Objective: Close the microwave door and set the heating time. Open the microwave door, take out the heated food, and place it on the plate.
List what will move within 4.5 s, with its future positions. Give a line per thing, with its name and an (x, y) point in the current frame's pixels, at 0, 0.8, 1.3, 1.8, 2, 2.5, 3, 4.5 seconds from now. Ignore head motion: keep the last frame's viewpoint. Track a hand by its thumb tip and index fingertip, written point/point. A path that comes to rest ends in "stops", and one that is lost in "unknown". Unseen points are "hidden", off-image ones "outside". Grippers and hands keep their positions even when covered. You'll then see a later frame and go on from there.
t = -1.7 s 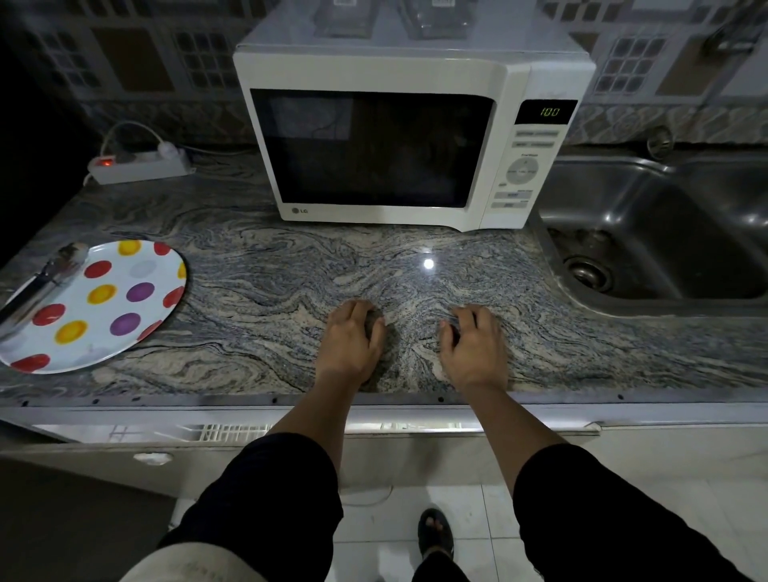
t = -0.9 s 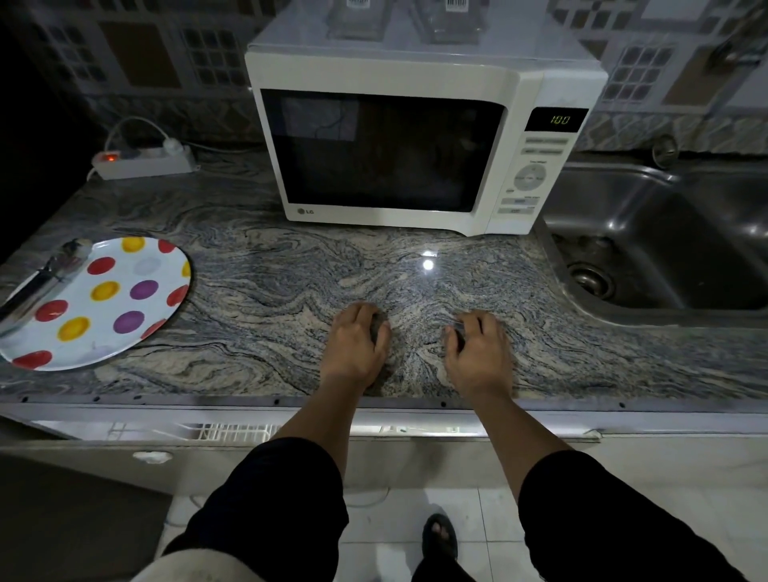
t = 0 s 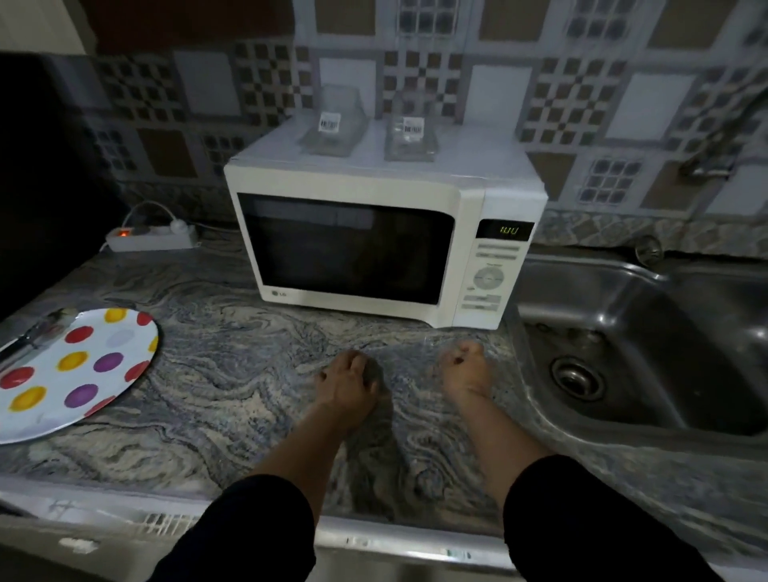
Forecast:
white microwave door with dark window: (348, 248) (348, 248) (348, 248) (339, 242) (341, 243) (331, 267) (266, 324) (196, 317)
left hand: (378, 376)/(365, 353) (385, 364)/(371, 340) (386, 306)/(373, 282) (437, 186)/(421, 164) (430, 186)/(418, 163) (410, 200)/(403, 180) (273, 257)/(276, 219) outside
right hand: (454, 350)/(459, 347) (477, 308)/(500, 305) (453, 304)/(454, 299) (434, 300)/(434, 277) (430, 280)/(427, 266) (411, 295)/(413, 258) (275, 315)/(301, 276) outside

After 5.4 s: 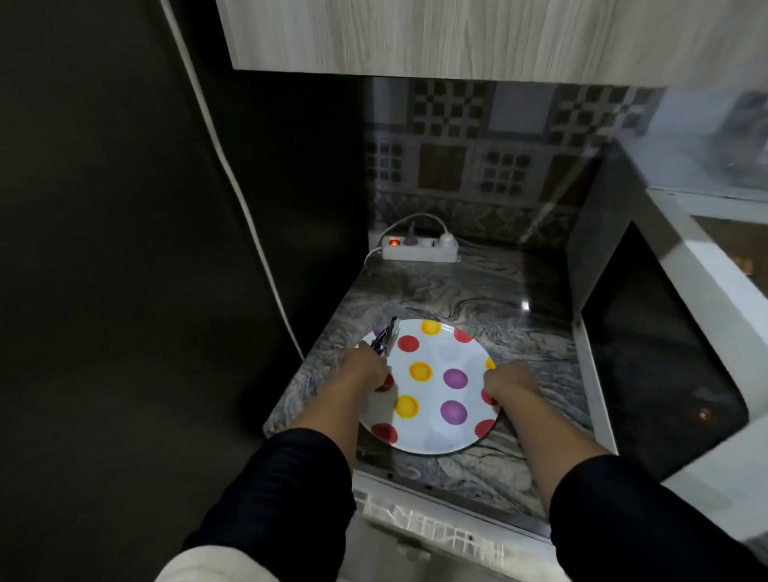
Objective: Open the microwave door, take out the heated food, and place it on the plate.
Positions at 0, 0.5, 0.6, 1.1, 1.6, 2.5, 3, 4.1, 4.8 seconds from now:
white polka-dot plate: (428, 386) (425, 394) (419, 402) (411, 534) outside outside outside outside outside
metal tongs: (377, 343) (373, 345) (366, 348) (352, 423) (419, 518) outside outside (710, 403) (689, 410)
left hand: (384, 358)/(358, 346) (368, 360)/(361, 355) (359, 368)/(350, 360) (331, 469)/(322, 445) outside/(387, 573) outside outside (757, 431)/(724, 422) (720, 428)/(691, 427)
right hand: (488, 377)/(503, 379) (488, 384)/(490, 393) (490, 396)/(487, 403) (516, 568)/(509, 560) outside outside outside outside outside

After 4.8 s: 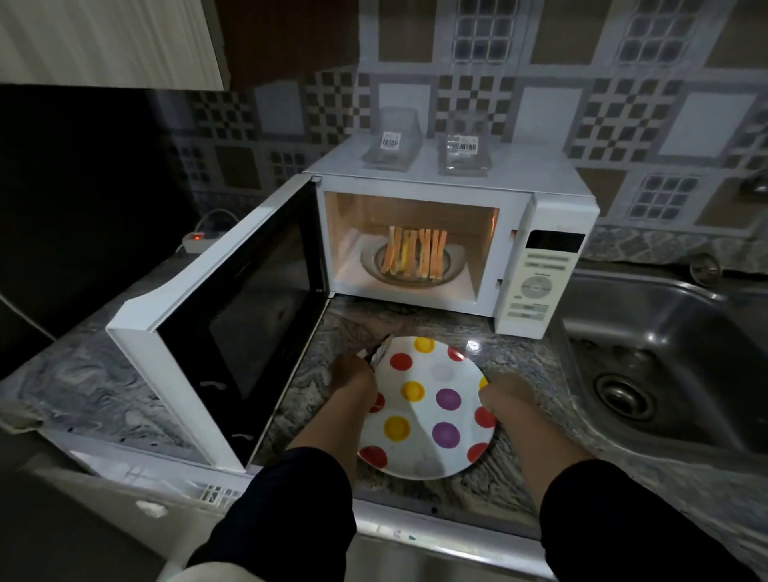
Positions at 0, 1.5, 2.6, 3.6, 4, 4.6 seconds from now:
metal tongs: (372, 354) (402, 354) (448, 276) (438, 256) (438, 254) (451, 268)
sliced white bread sandwich: (432, 253) (432, 253) (432, 253) (434, 248) (436, 247) (450, 257)
left hand: (356, 360)/(357, 365) (373, 309)/(370, 320) (371, 329)/(360, 338) (379, 342)/(366, 343) (380, 339)/(361, 338) (359, 355)/(346, 355)
right hand: (489, 388)/(497, 389) (379, 310)/(375, 337) (438, 282)/(458, 297) (424, 265)/(430, 269) (428, 267)/(435, 273) (450, 288)/(459, 293)

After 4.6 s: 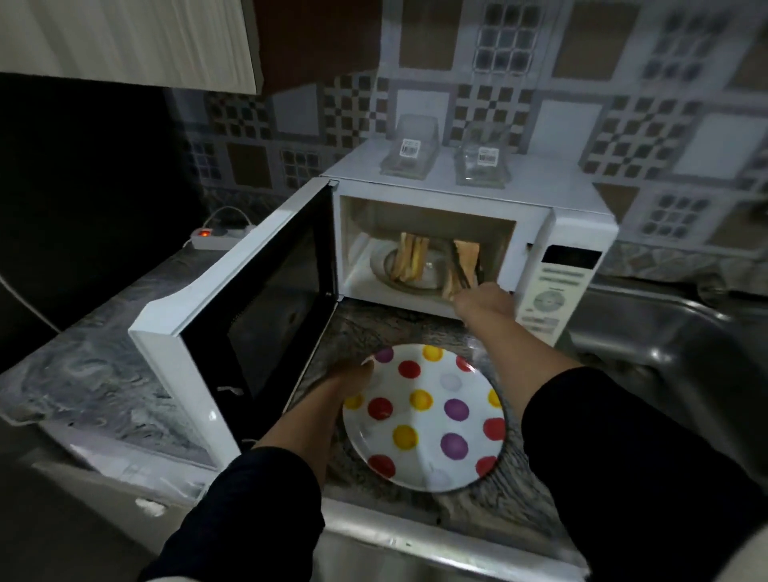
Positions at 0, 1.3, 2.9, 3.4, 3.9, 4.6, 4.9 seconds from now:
metal tongs: (466, 278) (468, 408) (408, 256) (414, 258) (417, 279) (420, 430) (412, 429)
sliced white bread sandwich: (462, 266) (460, 423) stops
sliced sandwich with yellow filling: (409, 258) (409, 258) (412, 255) (413, 258) (425, 268) (429, 398) (430, 401)
left hand: (368, 362)/(354, 360) (359, 425)/(347, 416) (365, 331)/(346, 335) (363, 336)/(350, 341) (359, 373)/(349, 365) (345, 438)/(337, 417) (349, 448)/(342, 426)
right hand: (464, 299)/(472, 304) (461, 428)/(500, 434) (395, 263)/(411, 269) (406, 263)/(413, 283) (420, 290)/(427, 300) (413, 451)/(437, 455) (402, 457)/(440, 460)

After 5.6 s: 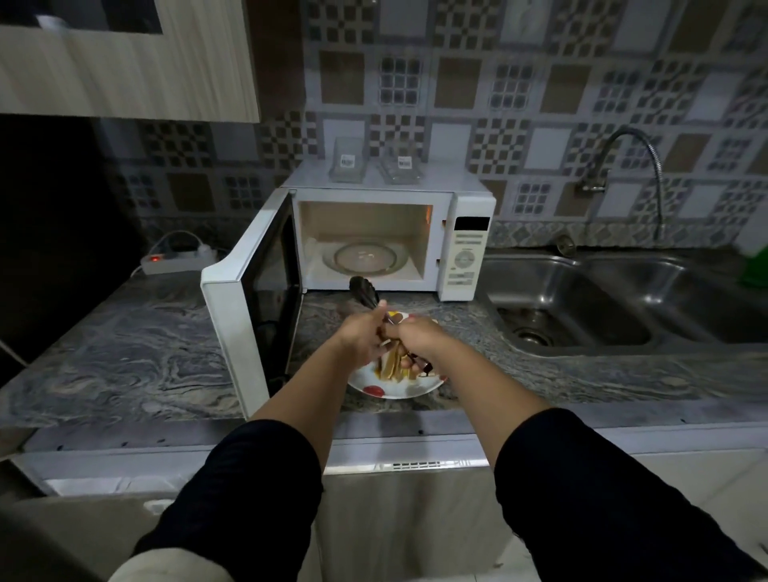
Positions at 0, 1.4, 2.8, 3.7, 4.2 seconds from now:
white polka-dot plate: (396, 360) (396, 360) (399, 357) (398, 362) (405, 377)
metal tongs: (389, 324) (385, 323) (356, 362) (353, 364) (353, 378)
sliced white bread sandwich: (410, 366) (410, 366) (410, 366) (427, 352) (440, 369)
sliced sandwich with yellow filling: (389, 364) (389, 364) (389, 364) (397, 363) (405, 377)
left hand: (388, 304)/(398, 318) (391, 317)/(396, 337) (370, 331)/(349, 330) (337, 338)/(318, 341) (350, 341)/(347, 368)
right hand: (383, 325)/(390, 343) (384, 329)/(388, 337) (443, 336)/(451, 339) (446, 357)/(451, 355) (462, 371)/(467, 370)

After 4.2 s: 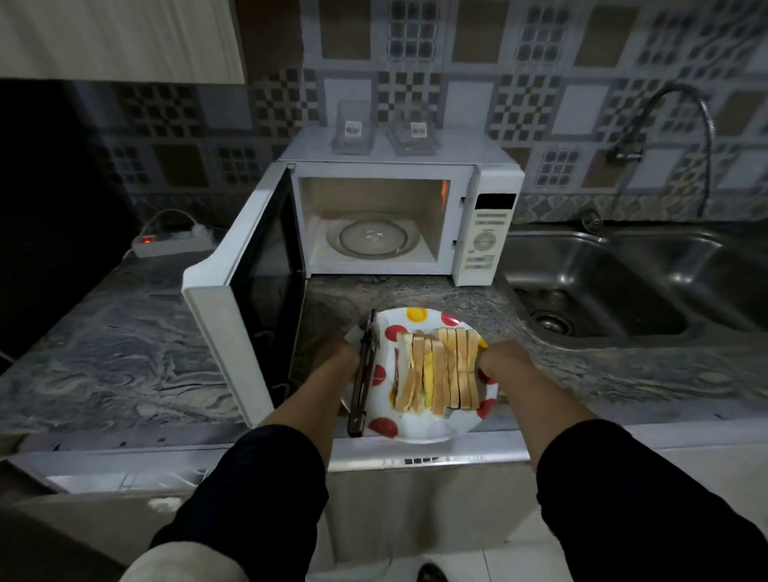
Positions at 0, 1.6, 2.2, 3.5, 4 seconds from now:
white polka-dot plate: (420, 374) outside outside (141, 346) (128, 345)
metal tongs: (362, 372) outside outside (88, 351) (75, 350)
sliced white bread sandwich: (458, 367) (232, 563) (118, 451) (193, 343) (185, 342)
sliced sandwich with yellow filling: (420, 373) outside (50, 470) (154, 352) (147, 349)
left hand: (360, 333)/(356, 361) outside outside (88, 334)/(87, 335) (97, 316)/(99, 323)
right hand: (485, 372)/(489, 369) outside (130, 466)/(125, 471) (212, 337)/(211, 340) (207, 320)/(227, 322)

